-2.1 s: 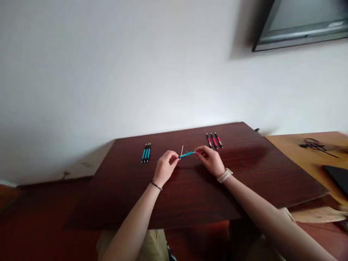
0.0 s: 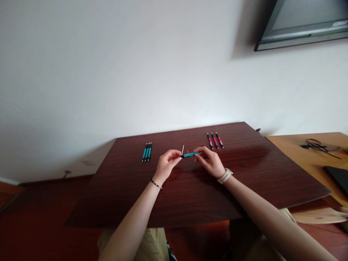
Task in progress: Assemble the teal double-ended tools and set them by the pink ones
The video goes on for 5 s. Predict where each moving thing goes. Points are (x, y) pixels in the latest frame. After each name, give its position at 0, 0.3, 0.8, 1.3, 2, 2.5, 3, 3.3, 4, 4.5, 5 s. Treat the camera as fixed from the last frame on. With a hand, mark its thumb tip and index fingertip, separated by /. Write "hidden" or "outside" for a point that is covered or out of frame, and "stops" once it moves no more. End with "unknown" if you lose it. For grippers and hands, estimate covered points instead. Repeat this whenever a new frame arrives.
left hand: (181, 158)/(180, 155) (181, 157)/(179, 155) (181, 158)/(179, 156) (181, 158)/(179, 156) (181, 158)/(179, 156) (181, 158)/(179, 156) (179, 157)/(178, 155) (164, 155)/(167, 150) (180, 157)/(181, 157) (186, 159)/(186, 160) (187, 160)/(186, 160)
right hand: (196, 156)/(195, 153) (196, 156)/(195, 153) (196, 156)/(195, 153) (196, 156)/(195, 152) (196, 156)/(195, 153) (196, 156)/(195, 153) (197, 155)/(196, 152) (198, 153)/(195, 150) (199, 152)/(200, 147) (201, 151)/(204, 149) (199, 152)/(203, 149)

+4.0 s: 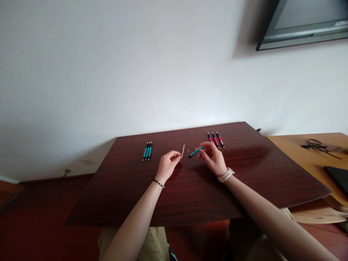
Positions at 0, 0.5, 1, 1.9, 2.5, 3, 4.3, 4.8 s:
teal pen barrel: (195, 152) (196, 152) (195, 152) (189, 151) (163, 141) (160, 142) (181, 151) (181, 150)
white ink refill: (183, 151) (183, 151) (183, 151) (183, 151) (182, 151) (176, 155) (192, 146) (191, 147)
left hand: (181, 157)/(182, 156) (187, 158)/(187, 159) (188, 159)/(187, 159) (179, 156)/(183, 152) (154, 147)/(156, 144) (151, 145)/(153, 144) (170, 153)/(175, 150) (170, 152)/(174, 150)
right hand: (200, 151)/(201, 147) (202, 151)/(205, 148) (200, 152)/(204, 149) (198, 156)/(198, 150) (180, 156)/(180, 151) (181, 154)/(179, 155) (198, 144)/(197, 143) (195, 147)/(194, 146)

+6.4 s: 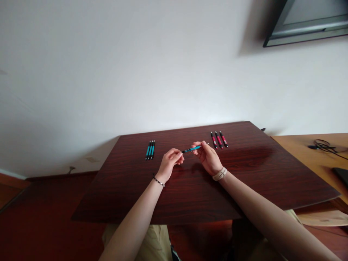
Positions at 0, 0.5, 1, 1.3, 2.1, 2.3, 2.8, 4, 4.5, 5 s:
teal pen barrel: (191, 149) (192, 149) (192, 149) (192, 149) (192, 148) (192, 149) (193, 152) (181, 151) stops
white ink refill: (206, 144) (206, 144) (207, 144) (206, 144) (207, 144) (207, 144) (206, 145) (183, 145) (177, 143) (179, 142)
left hand: (182, 154)/(181, 156) (184, 154)/(181, 155) (182, 152)/(182, 157) (183, 153)/(182, 155) (181, 152)/(184, 155) (182, 152)/(185, 155) (185, 158)/(189, 152) (180, 152)/(185, 154) (179, 151)/(183, 151) (179, 151)/(183, 152)
right hand: (204, 142)/(195, 144) (203, 142)/(195, 144) (203, 142)/(195, 145) (203, 142)/(196, 144) (204, 141)/(197, 144) (204, 141)/(197, 143) (201, 143)/(194, 146) (195, 151)/(190, 144) (192, 156)/(187, 153) (190, 159)/(187, 160)

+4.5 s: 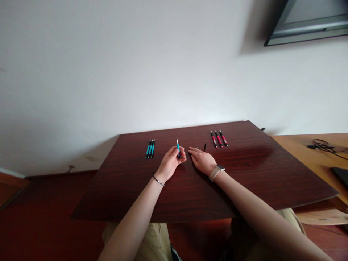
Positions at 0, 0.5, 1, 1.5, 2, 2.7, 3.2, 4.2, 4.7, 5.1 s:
teal pen barrel: (178, 150) (179, 150) (179, 150) (183, 151) (185, 153) stops
white ink refill: (177, 142) (179, 141) (178, 142) (185, 146) (189, 148) stops
small metal spring: (190, 152) (189, 154) (189, 152) (189, 147) (193, 145) (192, 147) hidden hidden hidden hidden
black pen grip section: (205, 147) (205, 147) (205, 147) (205, 147) (205, 147) (205, 147) (205, 147) (205, 147) (205, 146) (200, 143)
left hand: (179, 150)/(182, 150) (179, 150)/(182, 151) (179, 150)/(182, 150) (183, 152)/(186, 152) (186, 155)/(189, 155) stops
right hand: (192, 156)/(187, 152) (190, 159)/(187, 159) (191, 156)/(189, 158) (195, 148)/(190, 148) (198, 146)/(195, 144) (198, 147)/(193, 147) (194, 151)/(190, 148) (207, 144)/(206, 135) (203, 147)/(203, 140) (201, 143)/(201, 137)

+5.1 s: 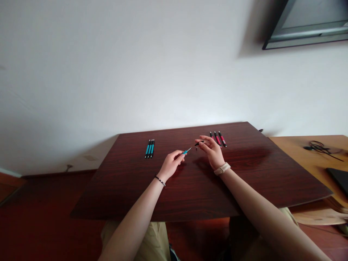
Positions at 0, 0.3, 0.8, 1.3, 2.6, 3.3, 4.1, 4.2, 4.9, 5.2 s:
black pen grip section: (199, 143) (196, 145) (192, 150) (192, 153) (190, 151) (189, 151) (190, 150) stops
left hand: (185, 155)/(187, 156) (185, 155)/(187, 156) (186, 156)/(188, 156) (186, 158)/(189, 156) (181, 152)/(181, 152) (181, 151)/(180, 152) (179, 150)/(179, 150) (177, 149)/(178, 149) stops
right hand: (200, 143)/(201, 138) (198, 145)/(198, 139) (193, 151)/(193, 143) (192, 151)/(191, 149) (190, 153)/(191, 149) (191, 152)/(191, 151) (193, 149)/(194, 153) (194, 149)/(194, 149) stops

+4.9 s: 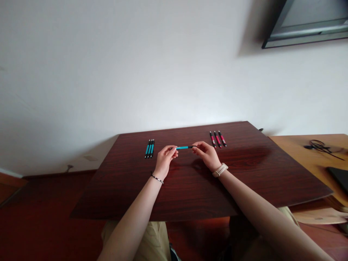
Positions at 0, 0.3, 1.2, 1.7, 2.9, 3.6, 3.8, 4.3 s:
left hand: (176, 148)/(177, 148) (175, 148)/(176, 147) (171, 148)/(175, 145) (169, 147)/(174, 146) stops

